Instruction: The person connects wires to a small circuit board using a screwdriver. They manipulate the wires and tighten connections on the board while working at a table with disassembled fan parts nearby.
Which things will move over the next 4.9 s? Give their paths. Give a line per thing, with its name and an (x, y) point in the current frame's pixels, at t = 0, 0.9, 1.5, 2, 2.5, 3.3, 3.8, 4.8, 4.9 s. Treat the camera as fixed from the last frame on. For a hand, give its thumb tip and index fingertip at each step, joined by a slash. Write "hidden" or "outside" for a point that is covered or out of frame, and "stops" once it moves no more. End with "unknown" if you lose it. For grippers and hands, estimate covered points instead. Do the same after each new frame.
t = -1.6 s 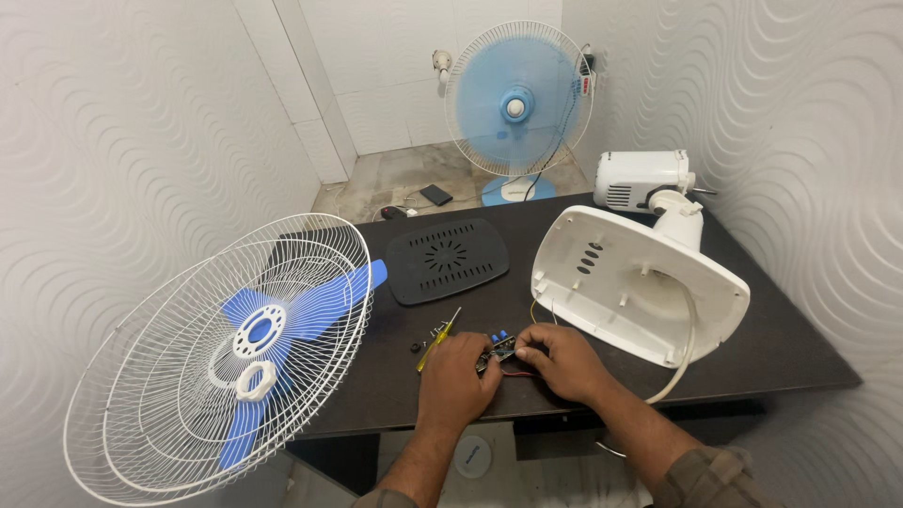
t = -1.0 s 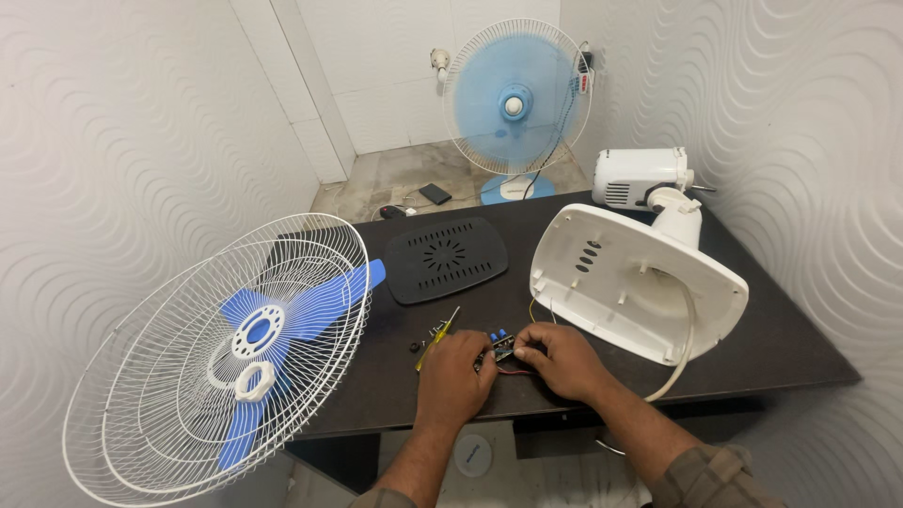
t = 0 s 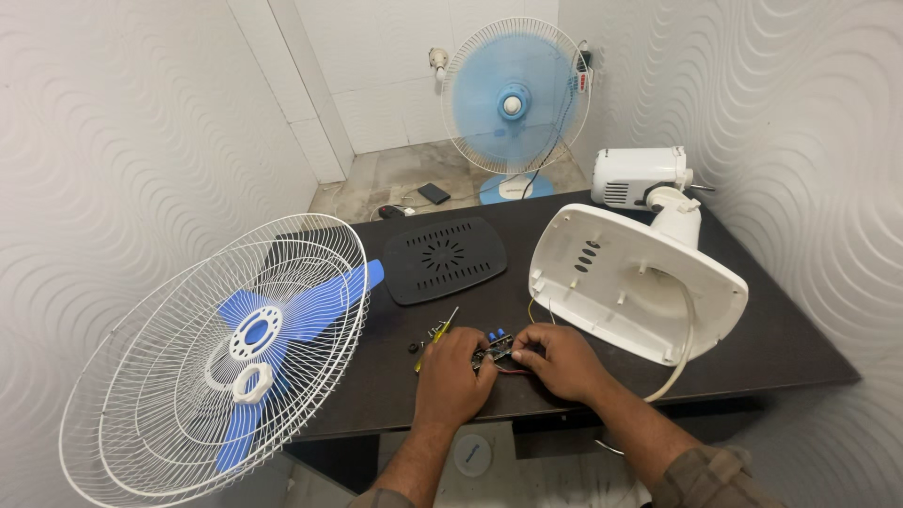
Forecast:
cable with colored wires: (522, 371) (519, 370) (519, 370) (546, 375) (548, 373) (552, 377) (557, 384) (550, 393) (549, 391)
right hand: (515, 357)/(519, 351) (514, 359)/(519, 353) (515, 360)/(520, 354) (537, 323)/(546, 337) (540, 341)/(547, 327) (543, 336)/(542, 319) (551, 327)/(543, 322) (527, 347)/(530, 344) (526, 348)/(529, 347)

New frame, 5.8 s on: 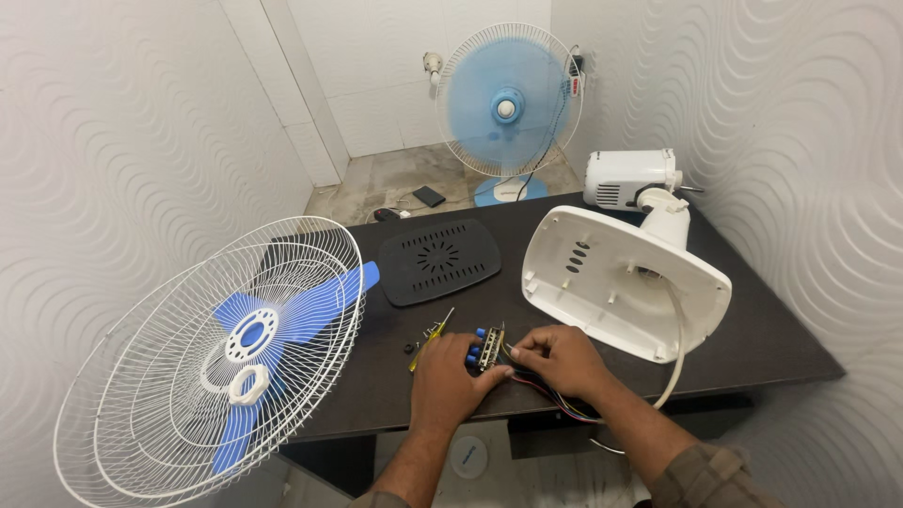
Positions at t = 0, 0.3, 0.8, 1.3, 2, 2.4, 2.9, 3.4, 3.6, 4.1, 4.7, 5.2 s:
left hand: (511, 375)/(476, 344) (514, 385)/(476, 344) (515, 390)/(479, 338) (515, 389)/(478, 337) (517, 385)/(477, 340) (499, 359)/(476, 331) (498, 360)/(492, 356) (506, 372)/(486, 363) (498, 364)/(494, 357) (485, 353)/(481, 346) (492, 365)/(474, 338) (493, 363)/(472, 338)

